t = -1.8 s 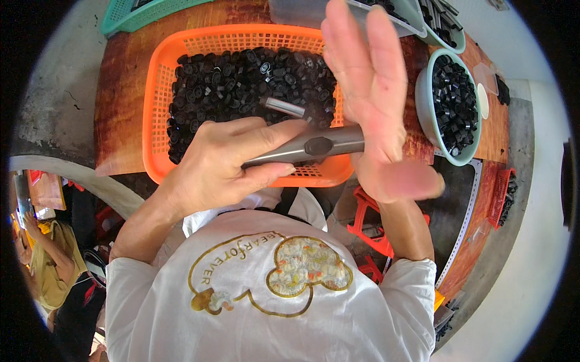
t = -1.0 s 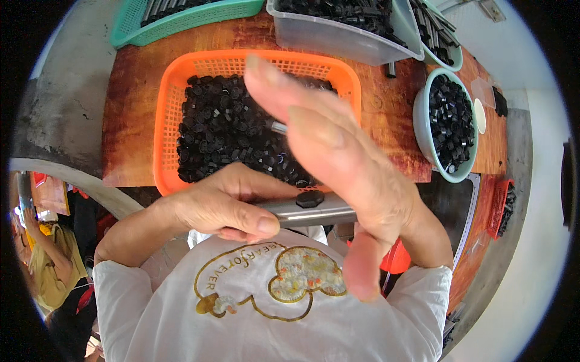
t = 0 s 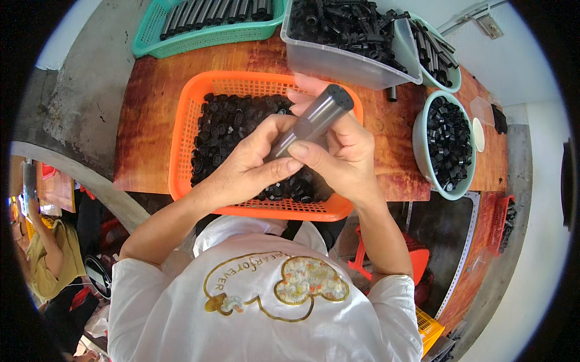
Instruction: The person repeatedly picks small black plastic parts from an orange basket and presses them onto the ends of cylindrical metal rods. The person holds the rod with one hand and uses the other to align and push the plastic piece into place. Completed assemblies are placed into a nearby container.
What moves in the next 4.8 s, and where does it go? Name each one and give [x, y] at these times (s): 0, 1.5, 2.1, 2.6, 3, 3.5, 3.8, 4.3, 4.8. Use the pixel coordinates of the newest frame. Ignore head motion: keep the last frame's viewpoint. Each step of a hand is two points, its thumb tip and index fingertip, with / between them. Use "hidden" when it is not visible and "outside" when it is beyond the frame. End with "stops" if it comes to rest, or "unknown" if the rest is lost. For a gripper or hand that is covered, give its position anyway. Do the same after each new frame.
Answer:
metal tube with black cap and button: [308, 125] [299, 177] [227, 30] outside [241, 4] [231, 9] hidden hidden hidden
left hand: [302, 163]/[305, 132] [305, 207]/[315, 192] [244, 35]/[232, 37] outside/[236, 1] outside/[238, 2] outside [235, 4]/[231, 7] [189, 123]/[182, 94] [192, 130]/[180, 104]
right hand: [292, 153]/[297, 98] [321, 223]/[278, 90] [336, 126]/[361, 64] [308, 129]/[312, 101] [303, 130]/[306, 110] [415, 96]/[416, 78] [437, 55]/[441, 52] [428, 59]/[443, 64] [423, 66]/[439, 60]

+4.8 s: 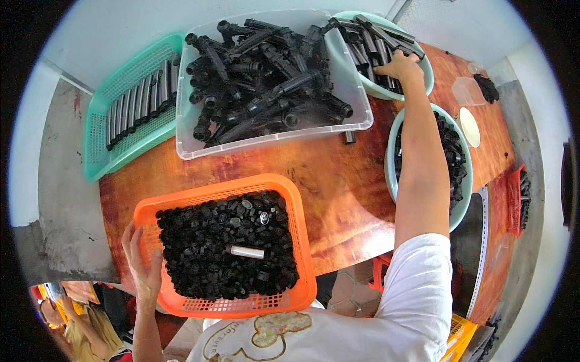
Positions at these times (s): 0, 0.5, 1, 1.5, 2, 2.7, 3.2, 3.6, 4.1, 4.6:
bunch of metal tubes: hidden hidden [391, 50] [405, 51] [418, 44] [470, 10] [175, 282] [184, 274] [185, 265] [159, 252]
metal tube with oval hole: hidden hidden hidden hidden hidden hidden [229, 256] [212, 271] [206, 256] [216, 253]
left hand: [156, 249]/[139, 228] [156, 249]/[144, 232] [157, 248]/[147, 232] [157, 249]/[149, 231] [166, 245]/[155, 226] [166, 240]/[152, 223] [170, 300]/[167, 242] [184, 254]/[185, 236] [193, 246]/[184, 220] [174, 256]/[157, 232]
right hand: [382, 71]/[400, 54] [399, 65]/[402, 56] [401, 63]/[402, 54] [417, 61]/[415, 52] [430, 50]/[433, 45] [491, 28]/[489, 22] [214, 289]/[217, 244] [196, 291]/[197, 267] [202, 282]/[214, 267] [216, 277]/[217, 256]

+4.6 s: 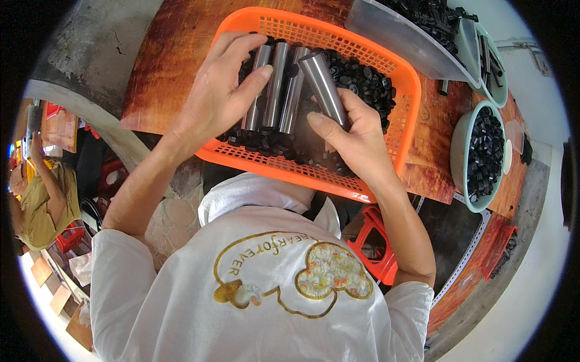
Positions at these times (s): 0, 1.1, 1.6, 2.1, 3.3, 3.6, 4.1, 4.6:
metal tube with oval hole: [326, 93] [317, 63] [320, 61] [316, 62] [311, 60] [311, 59] [296, 41] [326, 70]
long black plastic insert: hidden hidden hidden hidden hidden [412, 12] [434, 43] [350, 99]
left hand: [272, 71]/[262, 39] [329, 77]/[330, 80] [331, 57]/[336, 57] [324, 54]/[333, 64] [301, 35]/[326, 64] [300, 34]/[325, 63] [315, 40]/[312, 47] [354, 91]/[344, 69]
right hand: [311, 119]/[316, 101] [399, 70]/[402, 58] [365, 100]/[371, 87] [382, 86]/[384, 82] [431, 24]/[423, 4] [416, 15]/outside [477, 22]/[466, 1] [381, 45]/[372, 35]

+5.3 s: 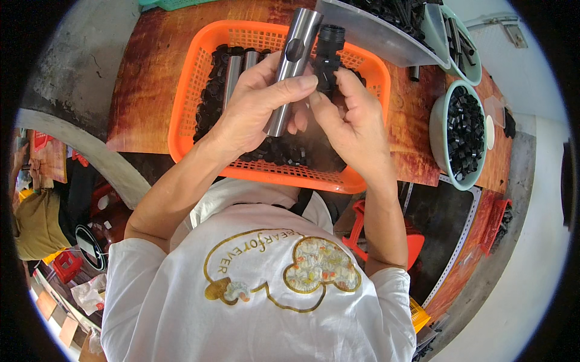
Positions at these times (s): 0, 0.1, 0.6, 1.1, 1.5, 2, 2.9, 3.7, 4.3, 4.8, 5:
metal tube with oval hole: [291, 72] [288, 70] [268, 58] [272, 60] [258, 57] [254, 61] [248, 49] [252, 51] [261, 54] [271, 63] [272, 64]
long black plastic insert: [326, 72] [339, 72] [304, 90] [308, 87] [305, 89] [305, 92] [294, 102] [302, 101] [298, 99] [296, 105] [295, 106]
left hand: [308, 76]/[310, 72] [299, 67]/[306, 69] [287, 55]/[294, 46] [285, 55]/[295, 52] [233, 21]/[267, 30] [227, 12]/[262, 31] [208, 18]/[245, 21] [207, 17]/[246, 19] [203, 15]/[249, 13] [214, 22]/[269, 22] [214, 21]/[268, 22]
right hand: [315, 98]/[318, 81] [321, 94]/[327, 77] [313, 113]/[307, 95] [313, 97]/[305, 116] [314, 102]/[300, 116] [315, 106]/[300, 118] [309, 117]/[297, 131] [312, 117]/[301, 128] [308, 112]/[301, 129] [300, 105]/[291, 125] [298, 105]/[289, 123]

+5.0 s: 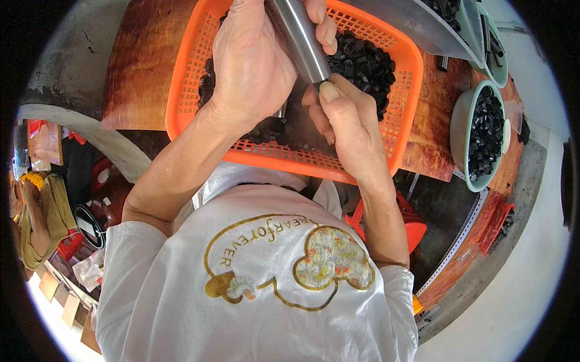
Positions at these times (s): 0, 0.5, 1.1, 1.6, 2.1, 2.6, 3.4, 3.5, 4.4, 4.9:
metal tube with oval hole: [298, 34] [296, 38] [288, 36] [282, 33] [280, 33] [280, 32] [281, 35] [281, 35] stops
long black plastic insert: [319, 86] [317, 87] [315, 86] [311, 85] [309, 87] [309, 86] [305, 87] [305, 87] [309, 93] [309, 85]
right hand: [325, 86]/[309, 104] [323, 89]/[308, 106] [318, 92]/[305, 111] [314, 87]/[303, 110] [313, 92]/[302, 113] [311, 89]/[301, 112] [310, 86]/[302, 113] [310, 86]/[302, 113] [281, 99]/[296, 83] [308, 88]/[302, 101]

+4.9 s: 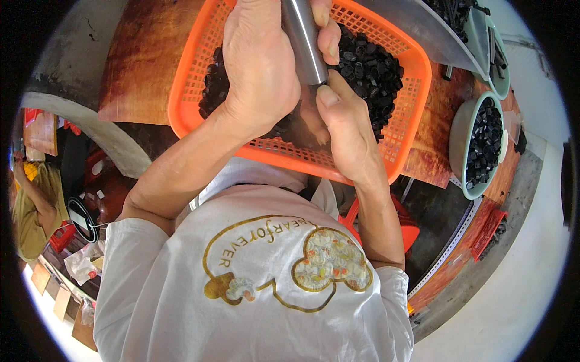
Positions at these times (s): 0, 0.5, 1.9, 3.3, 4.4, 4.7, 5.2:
right hand: [320, 90]/[310, 103] [322, 86]/[308, 102] [321, 92]/[311, 108] [296, 105]/[304, 89] [312, 95]/[308, 93] [335, 91]/[312, 104] [336, 88]/[312, 104]

